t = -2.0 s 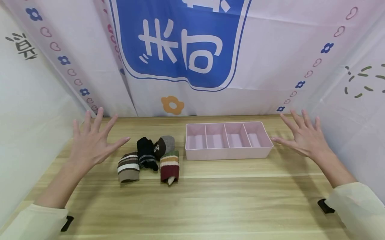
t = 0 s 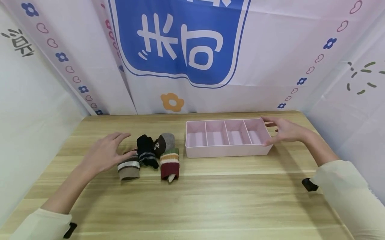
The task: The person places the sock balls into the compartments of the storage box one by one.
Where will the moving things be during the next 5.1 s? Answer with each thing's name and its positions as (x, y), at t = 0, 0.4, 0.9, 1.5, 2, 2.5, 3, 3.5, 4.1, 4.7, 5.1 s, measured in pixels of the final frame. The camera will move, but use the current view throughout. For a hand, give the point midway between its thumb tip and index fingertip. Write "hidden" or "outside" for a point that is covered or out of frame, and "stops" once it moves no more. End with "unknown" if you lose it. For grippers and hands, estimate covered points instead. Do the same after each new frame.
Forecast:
brown and white striped sock ball: (129, 167) (129, 165) (127, 165) (124, 158) (134, 149) (154, 142) (171, 137) (183, 134) (199, 133) (211, 130) (218, 129)
left hand: (129, 143) (129, 157) (128, 163) (123, 154) (132, 145) (151, 140) (168, 135) (180, 131) (197, 130) (208, 127) (215, 126)

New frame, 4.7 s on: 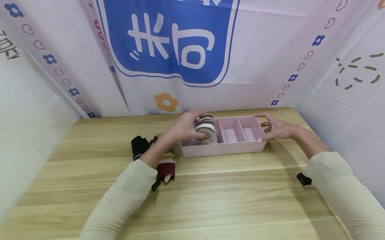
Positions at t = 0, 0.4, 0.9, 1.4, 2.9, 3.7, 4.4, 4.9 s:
brown and white striped sock ball: (205, 129) (212, 127) (218, 128) (223, 127) (239, 126) (250, 127) (251, 130) (251, 131)
left hand: (202, 126) (210, 125) (214, 124) (219, 125) (234, 122) (245, 123) (248, 129) (249, 129)

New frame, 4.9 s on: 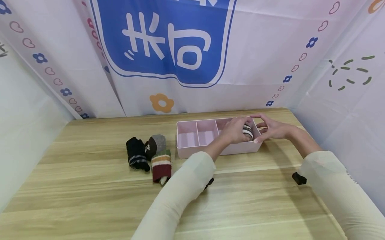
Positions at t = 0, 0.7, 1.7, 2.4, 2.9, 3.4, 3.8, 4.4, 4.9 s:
left hand: (245, 130) (244, 130) (218, 128) (183, 130) (160, 136) (152, 142) stops

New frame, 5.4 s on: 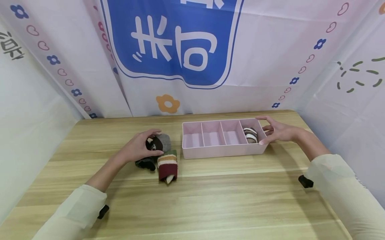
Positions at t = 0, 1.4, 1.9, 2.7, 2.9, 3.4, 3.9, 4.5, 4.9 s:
gray and dark brown sock ball: (160, 143) (167, 134) (175, 132) (201, 128) (205, 126) (215, 126) (224, 126) (232, 129) (233, 130)
left hand: (157, 141) (162, 133) (171, 131) (197, 127) (200, 125) (211, 126) (220, 124) (228, 128) (230, 128)

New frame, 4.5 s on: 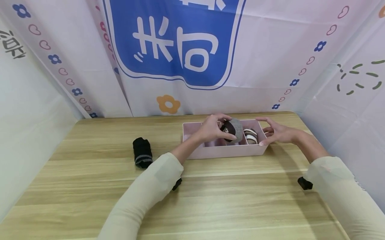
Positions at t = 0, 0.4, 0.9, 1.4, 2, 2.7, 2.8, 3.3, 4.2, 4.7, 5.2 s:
left hand: (228, 128) (230, 129) (231, 130) (230, 133) (229, 135) (223, 130) (220, 128) (194, 118) (167, 125) (161, 127) (159, 136)

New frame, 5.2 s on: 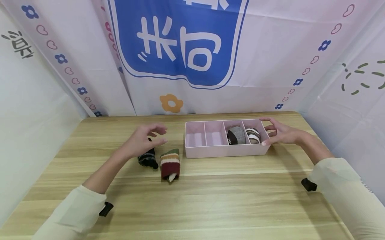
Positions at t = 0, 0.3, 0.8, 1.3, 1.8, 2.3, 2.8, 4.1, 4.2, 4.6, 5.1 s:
maroon, orange and green striped sock ball: (170, 165) (170, 165) (170, 165) (169, 167) (171, 167) (170, 164) (170, 160) (168, 143) (168, 141) (173, 137) (184, 133)
left hand: (162, 135) (166, 149) (169, 163) (170, 165) (172, 166) (170, 161) (169, 156) (167, 142) (168, 140) (172, 135) (183, 131)

